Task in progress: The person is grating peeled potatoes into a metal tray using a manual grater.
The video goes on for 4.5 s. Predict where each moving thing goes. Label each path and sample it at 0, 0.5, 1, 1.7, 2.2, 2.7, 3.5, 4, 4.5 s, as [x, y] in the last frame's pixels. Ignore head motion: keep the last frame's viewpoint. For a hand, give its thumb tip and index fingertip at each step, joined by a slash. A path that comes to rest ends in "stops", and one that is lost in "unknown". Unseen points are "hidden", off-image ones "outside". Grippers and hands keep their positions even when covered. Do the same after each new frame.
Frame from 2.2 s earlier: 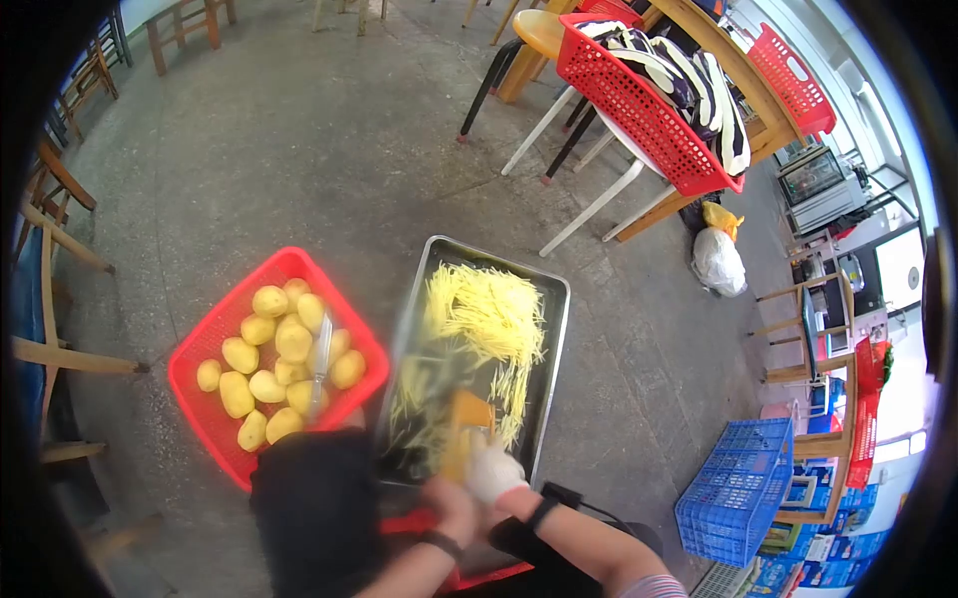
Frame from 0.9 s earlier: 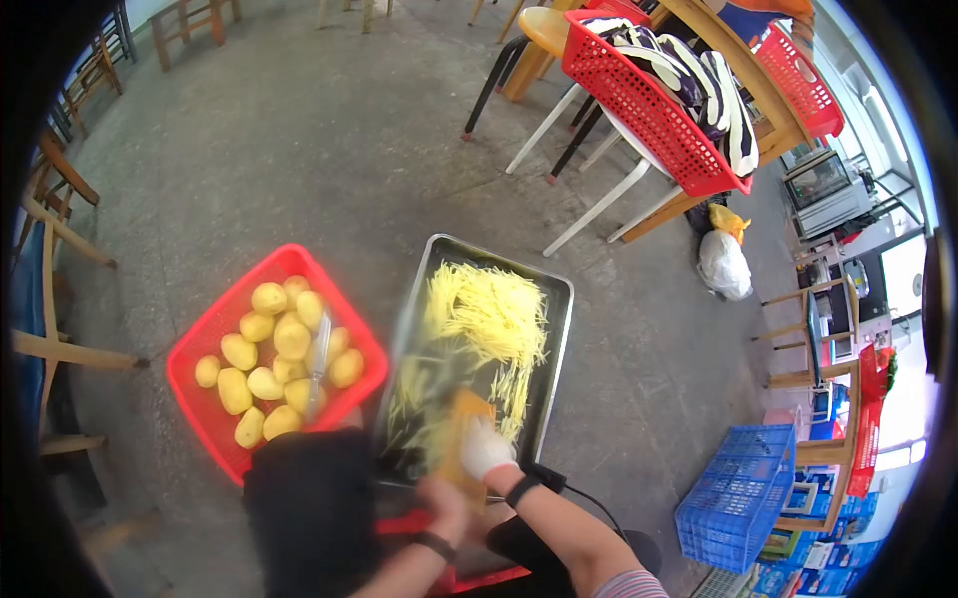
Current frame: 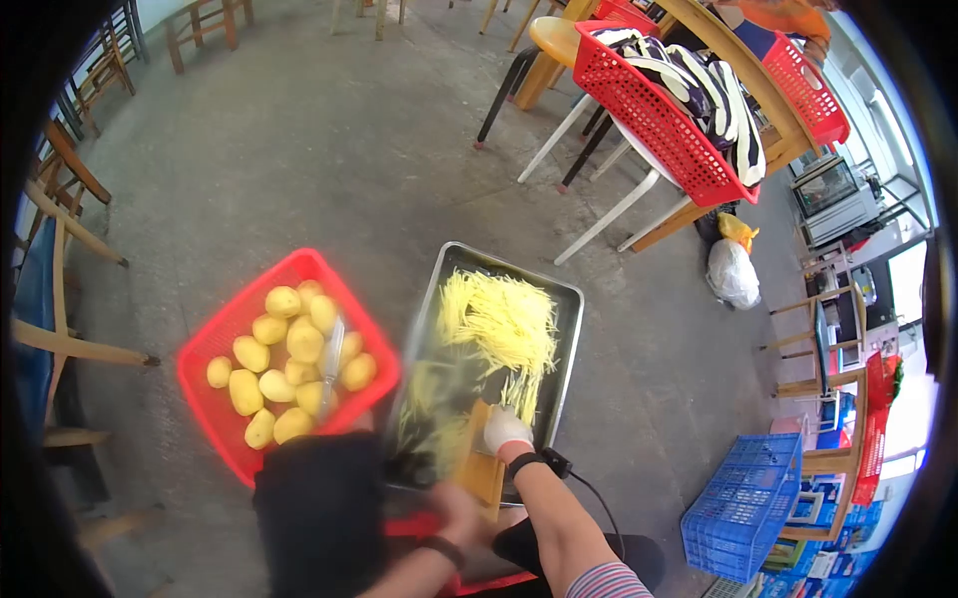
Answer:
peeled potato piece: [503, 413] [489, 440] [487, 472] [487, 474] [500, 406] [488, 445] [501, 421] [504, 414] [501, 422]
right hand: [491, 417]/[497, 412] [486, 448]/[489, 436] [476, 482]/[481, 461] [484, 480]/[485, 463] [494, 404]/[497, 398] [493, 450]/[498, 433] [499, 432]/[508, 421] [501, 418]/[509, 411] [498, 424]/[504, 411]

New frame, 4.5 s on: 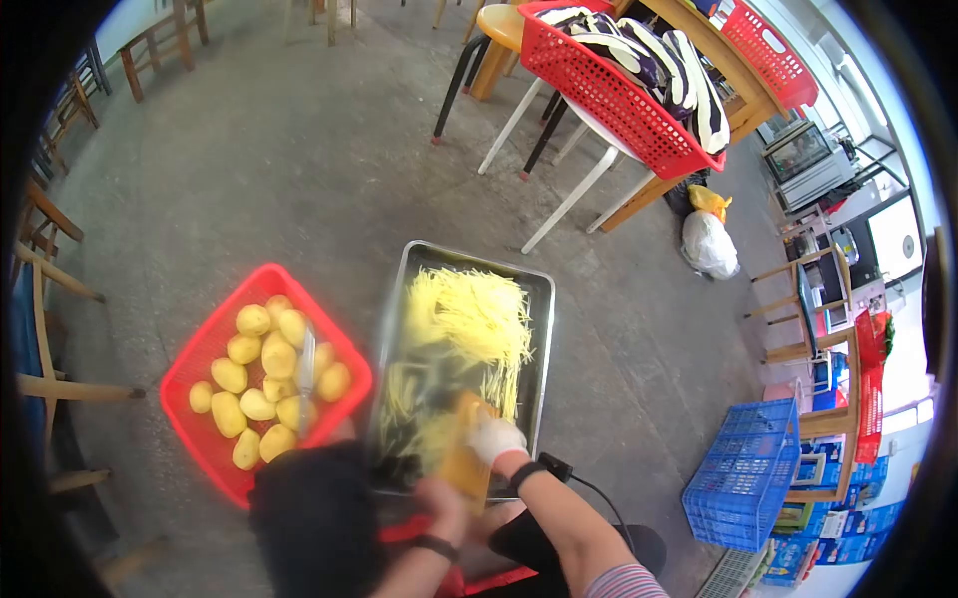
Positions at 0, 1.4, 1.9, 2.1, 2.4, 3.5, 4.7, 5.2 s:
peeled potato piece: [481, 419] [476, 422] [488, 403] [494, 430] [476, 463] [488, 448] [478, 407] [477, 412]
right hand: [477, 420]/[483, 407] [477, 435]/[481, 427] [486, 409]/[494, 404] [487, 427]/[485, 415] [491, 451]/[467, 439] [481, 453]/[507, 425] [475, 411]/[488, 401] [470, 415]/[484, 400]

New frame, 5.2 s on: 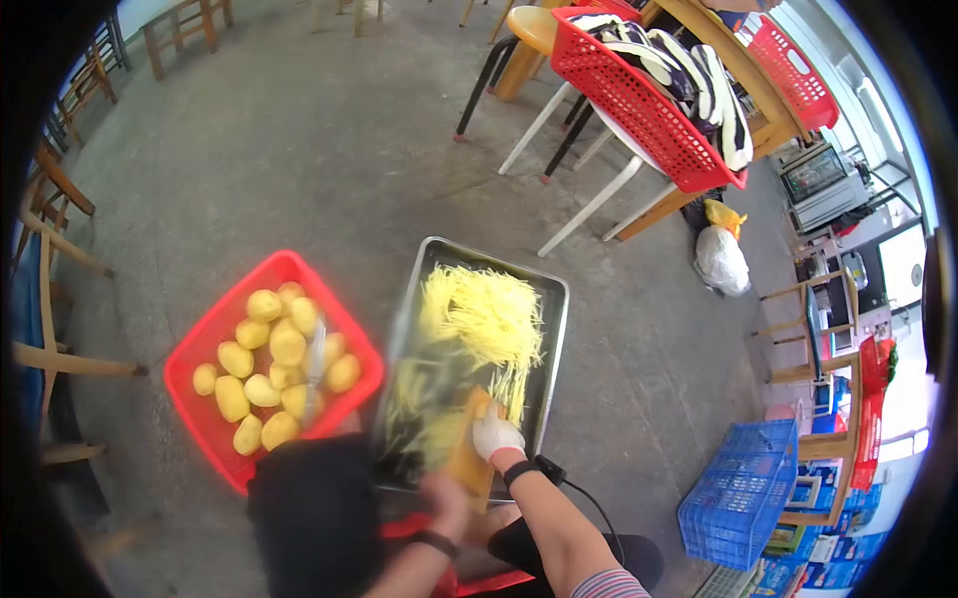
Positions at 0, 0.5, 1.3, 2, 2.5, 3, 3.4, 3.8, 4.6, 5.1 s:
peeled potato piece: [485, 413] [479, 428] [482, 452] [494, 435] [482, 441] [484, 467] [482, 447] [496, 411] [478, 463] [485, 444]
right hand: [478, 415]/[492, 401] [480, 433]/[488, 416] [472, 455]/[484, 433] [493, 432]/[493, 429] [484, 454]/[493, 433] [485, 478]/[493, 463] [482, 460]/[490, 436] [488, 416]/[496, 405] [483, 477]/[485, 460] [485, 453]/[487, 439]

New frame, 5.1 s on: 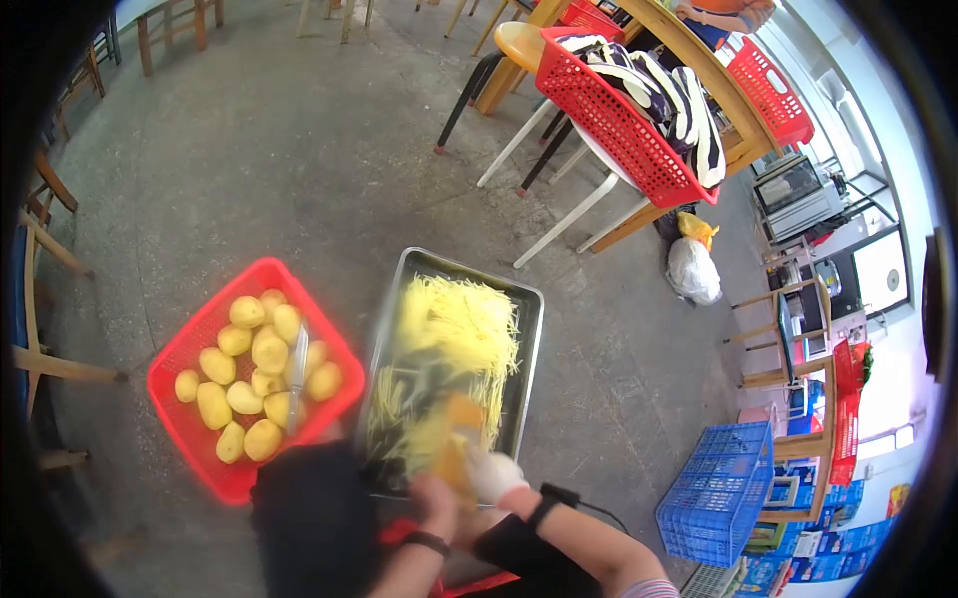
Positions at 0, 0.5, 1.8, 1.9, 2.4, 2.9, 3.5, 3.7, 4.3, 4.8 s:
peeled potato piece: [467, 448] [473, 418] [469, 446] [471, 442] [473, 444] [466, 459] [460, 458] [467, 419] [460, 460] [468, 419]
right hand: [467, 457]/[468, 444] [467, 423]/[470, 420] [467, 451]/[467, 437] [477, 446]/[471, 431] [472, 453]/[484, 447] [463, 471]/[475, 448] [459, 474]/[467, 458] [462, 431]/[472, 421] [458, 474]/[462, 453] [463, 423]/[468, 419]

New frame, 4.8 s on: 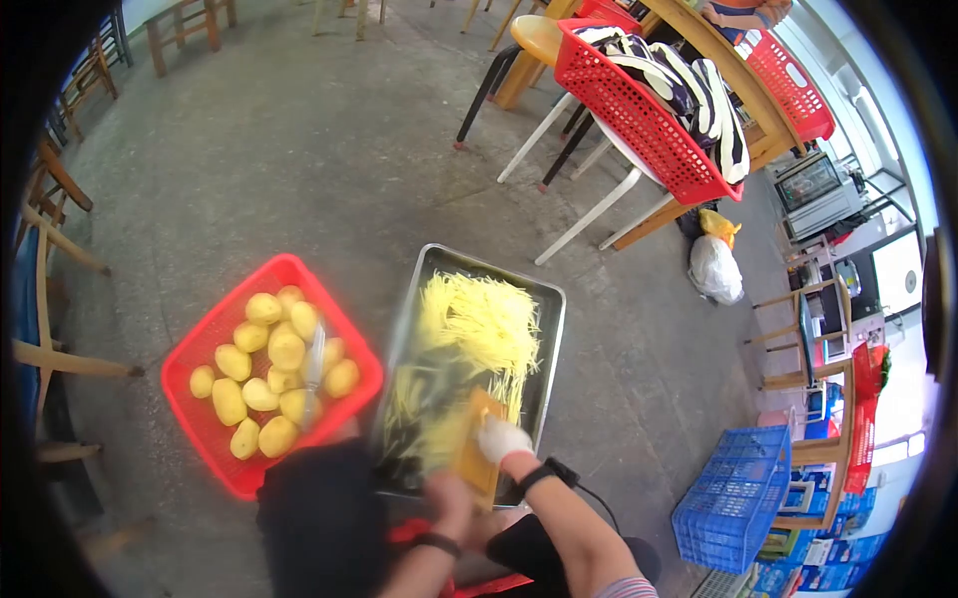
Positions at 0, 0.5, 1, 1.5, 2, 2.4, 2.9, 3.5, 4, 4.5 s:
peeled potato piece: [486, 419] [488, 413] [479, 464] [491, 405] [480, 435] [483, 449] [478, 453] [491, 410] [481, 474] [485, 417]
right hand: [481, 423]/[487, 419] [484, 423]/[490, 408] [472, 477]/[478, 464] [487, 413]/[490, 408] [478, 448]/[481, 428] [483, 460]/[487, 462] [478, 469]/[482, 468] [486, 421]/[491, 423] [478, 483]/[479, 475] [484, 429]/[484, 431]

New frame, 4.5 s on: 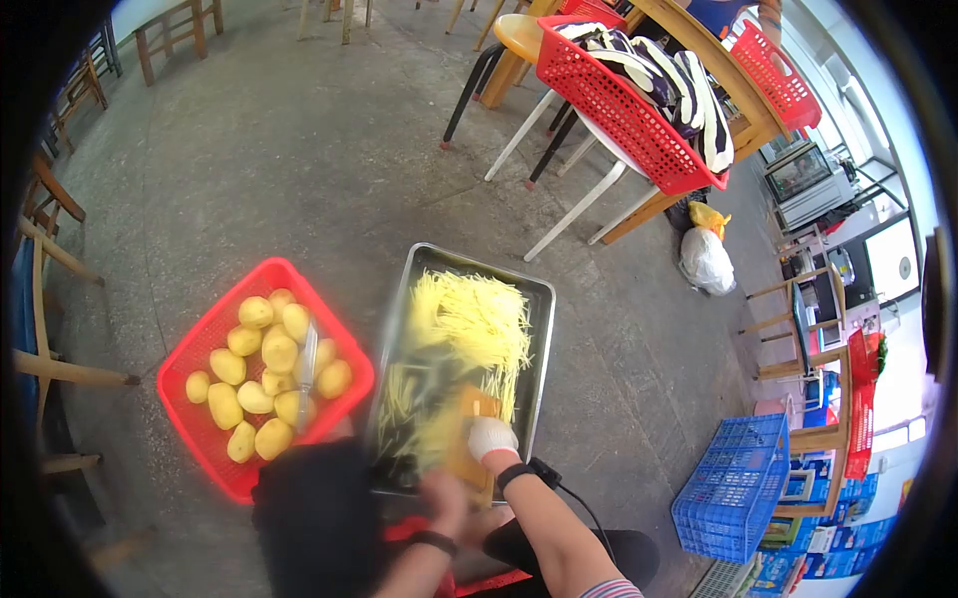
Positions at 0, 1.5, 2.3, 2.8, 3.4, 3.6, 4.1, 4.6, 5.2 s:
orange wooden grater: [472, 441] [473, 450] [446, 519] [460, 426] [454, 461] [442, 445] [449, 468] [445, 464] [441, 459]
peeled potato piece: [477, 413] [815, 500] hidden hidden hidden hidden hidden hidden hidden
whole peeled potato: [278, 350] [278, 350] [278, 350] [278, 350] [278, 350] [278, 350] [278, 350] [275, 345] [357, 381]
left hand: [439, 465]/[444, 469] [437, 457]/[442, 452] [426, 517]/[442, 507] [434, 441]/[431, 447] [433, 468]/[443, 466] [407, 462]/[417, 465] [428, 465]/[444, 484] [429, 462]/[442, 481] [418, 462]/[435, 480]
right hand: [477, 425]/[478, 427] [796, 507]/[793, 510] [657, 523]/[651, 492] [662, 504]/[656, 480] [632, 492]/[625, 470] [542, 482]/[530, 462] [307, 377]/[310, 364] [278, 359]/[270, 347] [338, 371]/[345, 353]

